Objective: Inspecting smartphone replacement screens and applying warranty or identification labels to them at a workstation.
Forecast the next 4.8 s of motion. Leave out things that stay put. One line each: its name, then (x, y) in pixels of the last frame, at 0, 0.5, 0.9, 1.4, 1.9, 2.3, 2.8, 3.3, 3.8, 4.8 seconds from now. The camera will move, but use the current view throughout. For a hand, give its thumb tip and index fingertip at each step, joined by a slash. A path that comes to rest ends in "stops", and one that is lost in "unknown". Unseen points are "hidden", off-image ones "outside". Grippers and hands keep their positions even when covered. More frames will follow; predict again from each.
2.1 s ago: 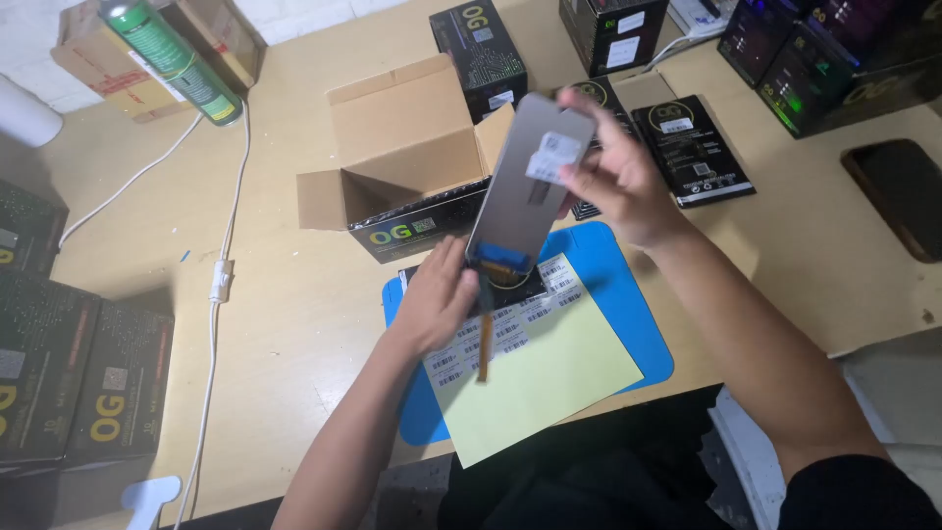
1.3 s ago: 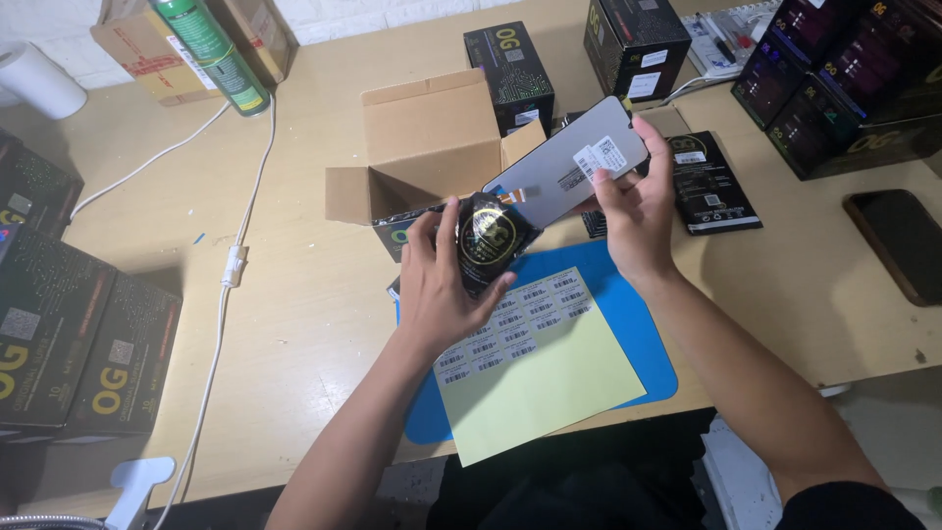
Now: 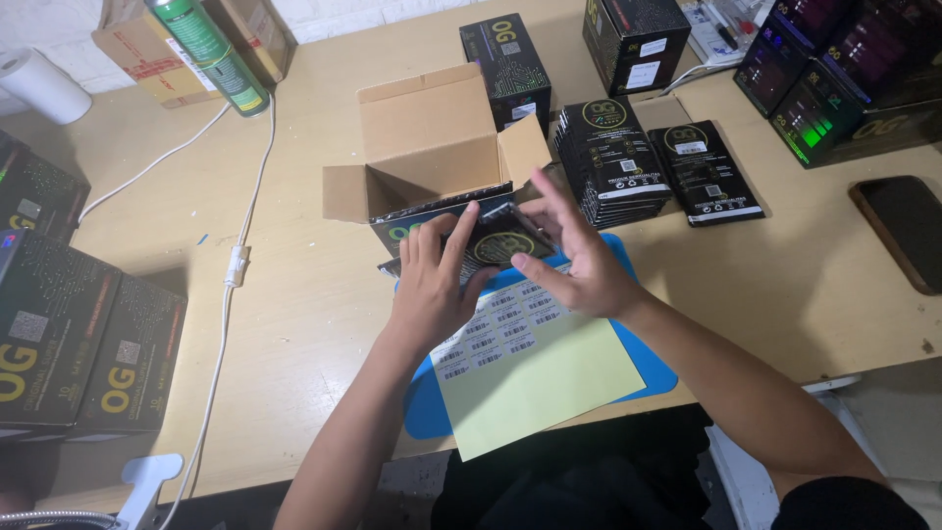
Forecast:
black OG screen pouch: (474, 252) (484, 205) (453, 189) (444, 198) (432, 198) stops
black OG screen pouch: (615, 146) (615, 146) (620, 143) (626, 107) (487, 274) (464, 277) (467, 270) (474, 281) (473, 266) (473, 266)
phone screen with orange flex cable: hidden hidden hidden hidden hidden hidden (571, 191) (573, 222) (506, 229) (495, 179)
left hand: (492, 269)/(474, 206) (428, 216)/(454, 203) (426, 197)/(424, 198) (459, 221)/(421, 186) (518, 311)/(451, 206) (513, 289)/(495, 222) (509, 290)/(468, 224) (519, 298)/(515, 264) (496, 272)/(499, 265) (501, 279)/(524, 288)
right hand: (518, 262)/(529, 177) (562, 200)/(553, 181) (638, 135)/(659, 116) (640, 146)/(665, 111) (491, 317)/(489, 289) (518, 276)/(515, 262) (629, 158)/(619, 164) (607, 171)/(599, 177) (532, 243)/(523, 238) (542, 249)/(535, 264)

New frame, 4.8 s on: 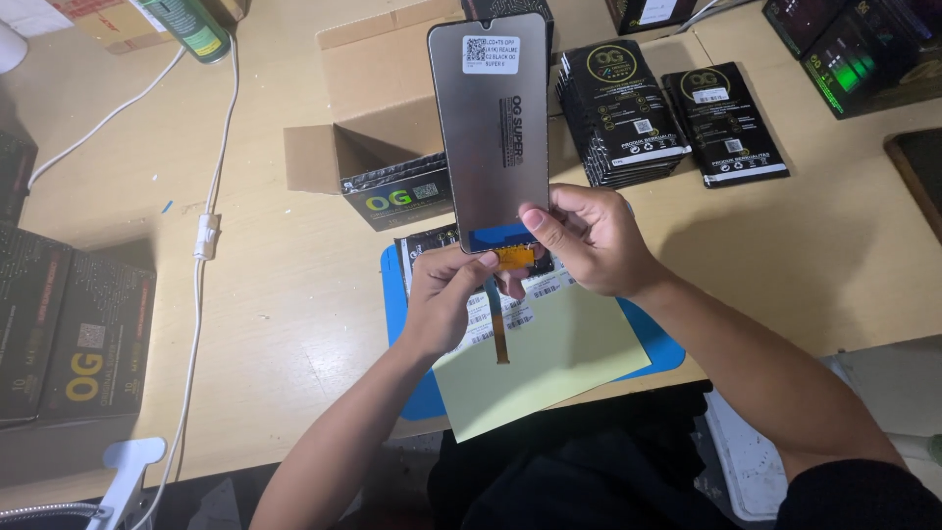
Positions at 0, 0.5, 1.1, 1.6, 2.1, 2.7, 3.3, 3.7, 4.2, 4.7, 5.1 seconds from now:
phone screen with orange flex cable: (492, 135) (488, 143) (577, 61) (580, 63) (563, 87) (511, 121) (500, 133) (493, 146) (479, 206) (486, 173) (450, 178)
left hand: (500, 254)/(526, 263) (518, 259)/(509, 237) (523, 258)/(517, 205) (559, 306)/(569, 301) (552, 316)/(556, 310) (533, 293)/(537, 290) (531, 290)/(530, 287) (508, 261)/(527, 265) (496, 265)/(515, 274) (510, 257)/(523, 264) (377, 225)/(380, 209)
right hand: (545, 217)/(537, 234) (537, 221)/(532, 237) (589, 139)/(573, 163) (602, 124)/(585, 151) (588, 141)/(575, 162) (541, 191)/(538, 220) (530, 203)/(536, 240) (527, 204)/(534, 245) (520, 232)/(516, 274) (529, 235)/(539, 262) (527, 197)/(548, 130)

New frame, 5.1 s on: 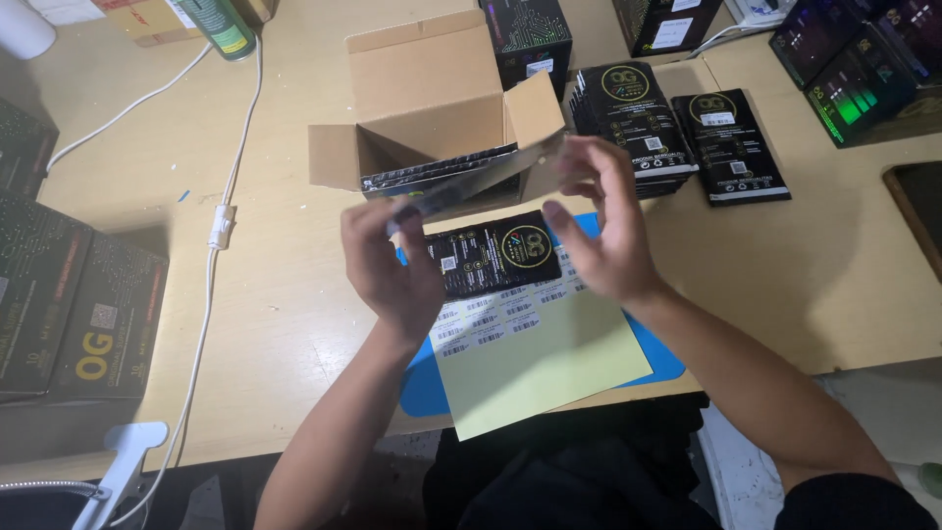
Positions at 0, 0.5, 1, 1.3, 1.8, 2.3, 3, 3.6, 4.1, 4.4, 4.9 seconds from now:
phone screen with orange flex cable: (474, 180) (482, 161) (530, 192) (488, 148) (468, 156) (468, 190) (463, 194) (496, 238) (505, 238) (501, 237) (500, 212)
left hand: (402, 220)/(406, 205) (418, 197)/(415, 188) (512, 246)/(505, 219) (461, 217)/(454, 197) (424, 241)/(423, 194) (419, 253)/(428, 205) (434, 230)/(444, 176) (431, 222)/(460, 223) (424, 202)/(461, 219) (423, 207)/(456, 219) (446, 204)/(469, 206)
right hand: (545, 203)/(569, 140) (570, 172)/(573, 159) (576, 189)/(578, 197) (519, 313)/(515, 310) (593, 193)/(591, 194) (580, 238)/(581, 234) (562, 209)/(569, 214) (597, 177)/(590, 190) (597, 217)/(598, 221) (601, 187)/(597, 202) (605, 173)/(606, 187)

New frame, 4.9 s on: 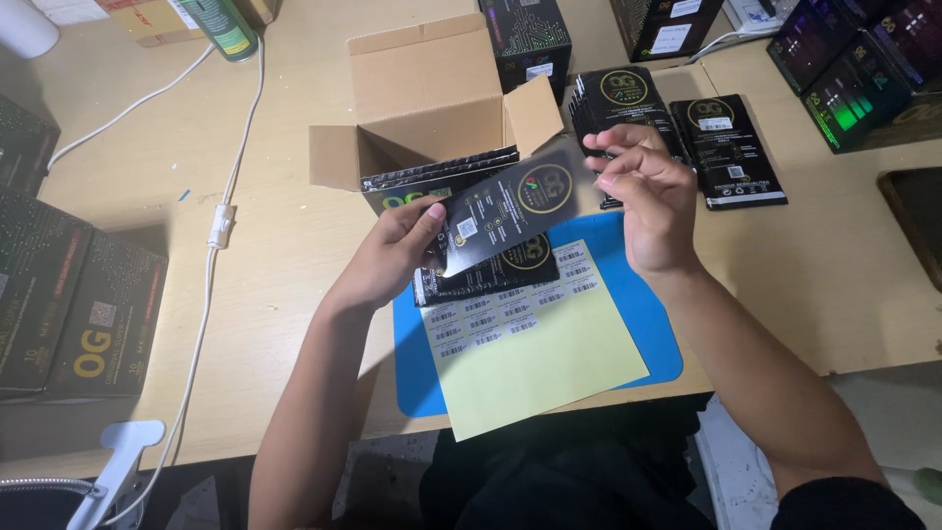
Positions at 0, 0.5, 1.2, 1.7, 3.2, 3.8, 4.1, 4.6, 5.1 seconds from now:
phone screen with orange flex cable: (497, 213) (482, 173) (524, 167) (528, 164) (513, 244) (504, 269) (506, 261) (511, 281) (510, 328)
left hand: (444, 205)/(467, 207) (417, 186)/(449, 179) (455, 214)/(482, 180) (453, 218)/(480, 191) (491, 249)/(508, 268) (462, 220)/(486, 216) (487, 231)/(497, 220) (492, 244)/(495, 264) (530, 263)/(546, 285)
right hand: (602, 175)/(603, 189) (621, 144)/(622, 148) (516, 241)/(489, 212) (691, 119)/(626, 87) (524, 234)/(520, 233) (507, 261)/(501, 256) (507, 255)/(508, 253) (532, 226)/(528, 234) (534, 275)/(523, 262)

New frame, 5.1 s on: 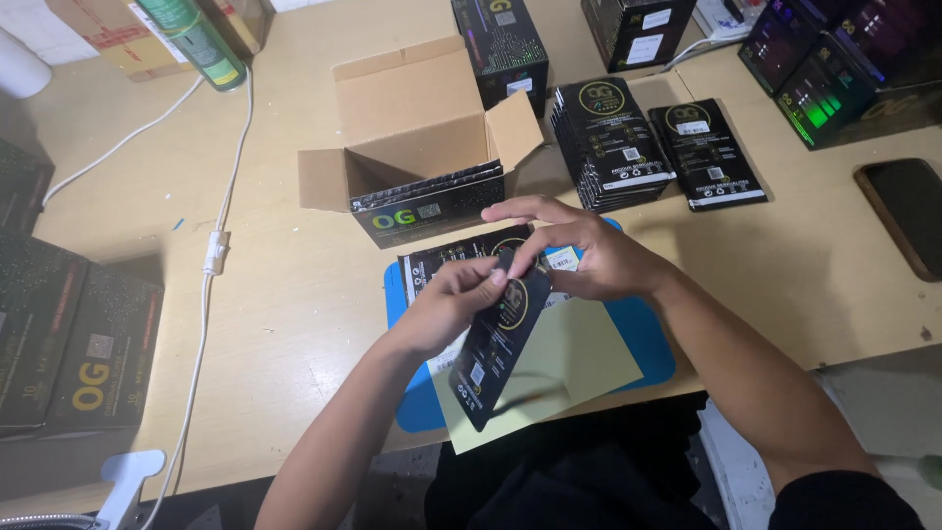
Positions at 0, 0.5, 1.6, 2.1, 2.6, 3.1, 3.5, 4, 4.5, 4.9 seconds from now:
phone screen with orange flex cable: (500, 339) (537, 247) (490, 203) (496, 203) (497, 208) (500, 209) (504, 214) (498, 216) (528, 240) (534, 207)
small white barcode label: hidden hidden (516, 335) (516, 335) (533, 365) (525, 259) (496, 196) (494, 189) (530, 215) (537, 175)
left hand: (517, 274)/(534, 293) (535, 308)/(536, 294) (514, 285)/(499, 238) (513, 280)/(498, 239) (515, 284)/(500, 249) (510, 281)/(495, 225) (515, 285)/(494, 221) (510, 277)/(495, 236) (534, 308)/(525, 282) (504, 263)/(521, 257)
right hand: (521, 285)/(510, 272) (557, 192)/(558, 192) (532, 355)/(530, 329) (534, 354)/(529, 316) (540, 373)/(542, 348) (548, 263)/(552, 260) (509, 200)/(516, 192) (507, 184)/(525, 132) (491, 219)/(533, 179) (553, 185)/(552, 136)

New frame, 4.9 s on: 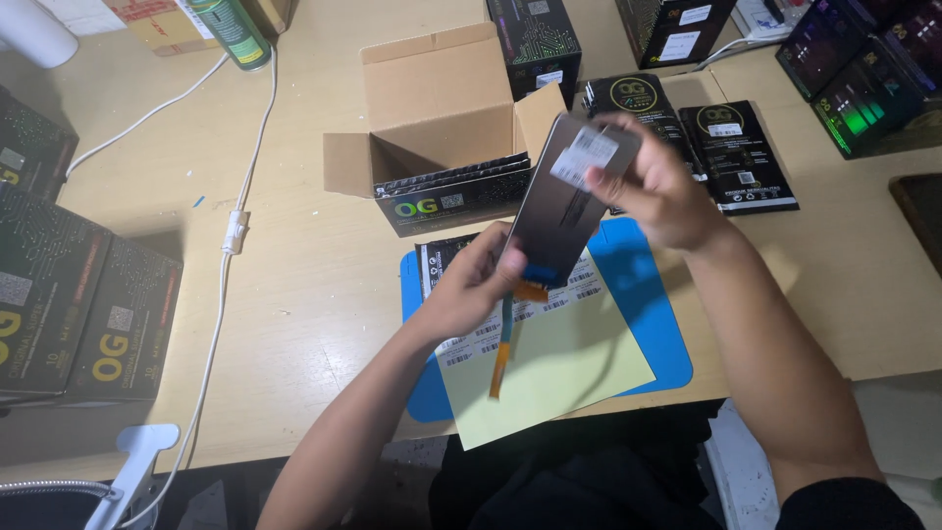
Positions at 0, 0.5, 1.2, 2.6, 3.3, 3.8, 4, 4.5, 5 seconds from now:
black OG screen pouch: (446, 262) (500, 256) (475, 224) (468, 163) (452, 168) stops
phone screen with orange flex cable: (568, 202) (627, 115) (528, 164) hidden hidden hidden hidden hidden hidden
small white barcode label: (574, 169) (664, 78) hidden hidden hidden hidden hidden hidden hidden
black OG screen pouch: (645, 112) (645, 112) (645, 112) (677, 85) (500, 242) (486, 236) (485, 249) (454, 263) (454, 263)
phone screen with orange flex cable: hidden hidden hidden hidden hidden (554, 182) (641, 141) (576, 211) (489, 171)
left hand: (536, 256)/(552, 251) (542, 297)/(507, 205) (522, 250)/(457, 165) (459, 181)/(443, 146) (537, 275)/(481, 193) (534, 255)/(476, 188) (532, 278)/(501, 229) (512, 257)/(541, 235) (495, 242)/(489, 223)
right hand: (589, 180)/(590, 130) (668, 87)/(701, 52) (548, 176)/(547, 151) (677, 108)/(710, 77) (552, 281)/(541, 231) (580, 173)/(582, 192) (723, 94)/(701, 97) (605, 161)/(596, 170) (538, 235)/(544, 239)

